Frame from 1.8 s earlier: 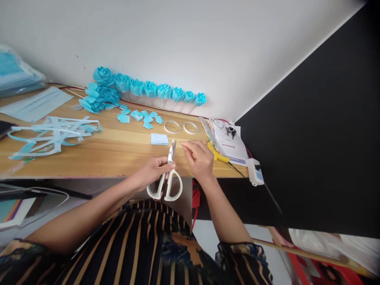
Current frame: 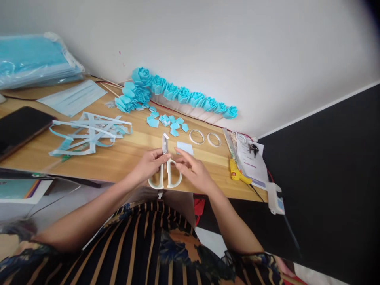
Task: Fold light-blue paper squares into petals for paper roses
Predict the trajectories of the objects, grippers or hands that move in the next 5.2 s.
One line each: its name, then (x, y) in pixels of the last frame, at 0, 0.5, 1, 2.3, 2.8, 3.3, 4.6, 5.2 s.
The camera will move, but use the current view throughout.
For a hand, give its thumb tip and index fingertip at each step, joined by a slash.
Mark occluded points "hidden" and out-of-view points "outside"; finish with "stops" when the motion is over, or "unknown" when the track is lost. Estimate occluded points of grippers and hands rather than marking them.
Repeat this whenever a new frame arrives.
white-handled scissors: (165, 165) (193, 167) (216, 161) stops
light-blue paper square: (185, 148) (185, 148) (185, 148) (185, 149) (184, 148) (188, 140) (189, 132) (190, 133)
left hand: (175, 156)/(171, 159) (199, 163)/(191, 171) (198, 158)/(195, 157) (185, 130)/(184, 135) (185, 133)/(183, 139) (192, 143)/(189, 142) (192, 130)/(190, 136) (191, 130)/(190, 139)
right hand: (177, 163)/(174, 148) (200, 170)/(193, 159) (221, 161)/(216, 160) (188, 146)/(186, 145) (186, 146)/(186, 146) (191, 141)/(190, 137) (194, 139)/(192, 139) (194, 138)/(194, 139)

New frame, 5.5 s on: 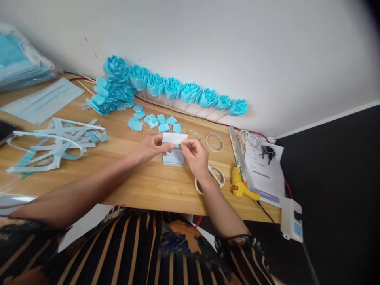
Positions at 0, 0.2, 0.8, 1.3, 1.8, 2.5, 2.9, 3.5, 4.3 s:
left hand: (177, 147)/(175, 145) (175, 145)/(173, 142) (174, 144)/(176, 132) (175, 141)/(169, 150) (174, 140)/(169, 147) (174, 143)/(166, 151) (174, 146)/(167, 153) (177, 150)/(172, 154) (175, 144)/(171, 148)
right hand: (181, 145)/(182, 145) (180, 145)/(182, 141) (177, 148)/(179, 134) (180, 146)/(182, 133) (181, 150)/(173, 140) (177, 150)/(171, 150) (178, 148)/(179, 147) (179, 146)/(181, 135) (177, 148)/(179, 143)

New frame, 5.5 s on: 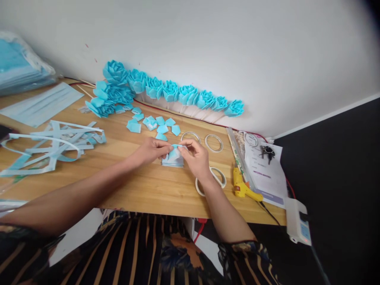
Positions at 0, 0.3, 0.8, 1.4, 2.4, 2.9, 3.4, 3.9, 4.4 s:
light-blue paper square: (175, 151) (173, 152) (172, 153) (172, 151) (177, 146) (179, 145) (176, 148) (177, 150) (174, 143)
right hand: (179, 148)/(178, 146) (182, 150)/(176, 149) (180, 151)/(175, 150) (177, 147)/(175, 153) (182, 143)/(185, 155) (181, 145)/(183, 151) (177, 147)/(179, 153) (177, 147)/(178, 152) (182, 150)/(175, 144)

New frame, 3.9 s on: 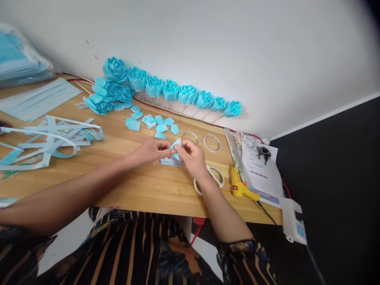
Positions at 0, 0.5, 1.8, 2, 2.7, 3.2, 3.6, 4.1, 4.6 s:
light-blue paper square: (176, 148) (173, 141) (175, 142) (175, 142) (174, 145) (174, 151) (173, 148) stops
left hand: (175, 152)/(169, 157) (175, 143)/(166, 150) (175, 146)/(167, 154) (174, 147)/(167, 154) (176, 149)/(167, 154) (175, 154)/(168, 158) (177, 152)/(169, 153) (177, 149)/(168, 154) (176, 148)/(166, 153)
right hand: (176, 145)/(177, 150) (181, 148)/(174, 142) (176, 146)/(177, 146) (177, 145)/(177, 146) (176, 145)/(176, 148) (176, 146)/(173, 146) (181, 147)/(170, 143) (182, 147)/(169, 143) (184, 140)/(177, 149)

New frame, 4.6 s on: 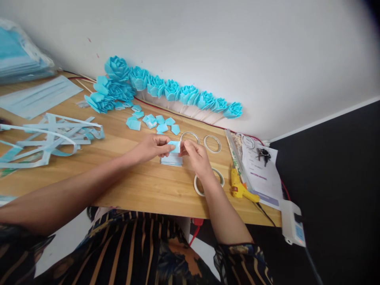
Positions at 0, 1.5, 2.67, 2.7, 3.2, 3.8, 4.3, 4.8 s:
left hand: (177, 148)/(167, 153) (175, 148)/(166, 154) (176, 146)/(171, 151) (176, 146)/(170, 151) (176, 146)/(169, 153) (175, 141)/(169, 150) (175, 145)/(170, 148) (177, 148)/(171, 149)
right hand: (185, 141)/(178, 149) (178, 146)/(181, 148) (179, 146)/(180, 138) (179, 145)/(180, 138) (180, 145)/(180, 140) (180, 146)/(180, 138) (178, 146)/(178, 140) (178, 147)/(177, 140)

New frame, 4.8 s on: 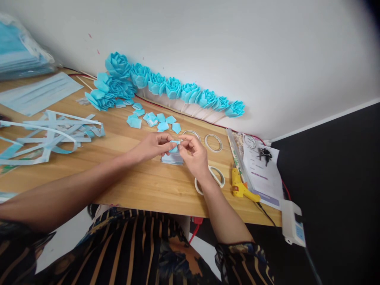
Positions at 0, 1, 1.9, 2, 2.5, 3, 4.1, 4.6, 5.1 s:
right hand: (179, 146)/(178, 138) (182, 142)/(182, 142) (180, 144)/(181, 146) (183, 141)/(181, 142) (179, 143)/(179, 148) (183, 141)/(179, 148) (179, 143)/(180, 147) (182, 141)/(179, 142) (179, 144)/(180, 149)

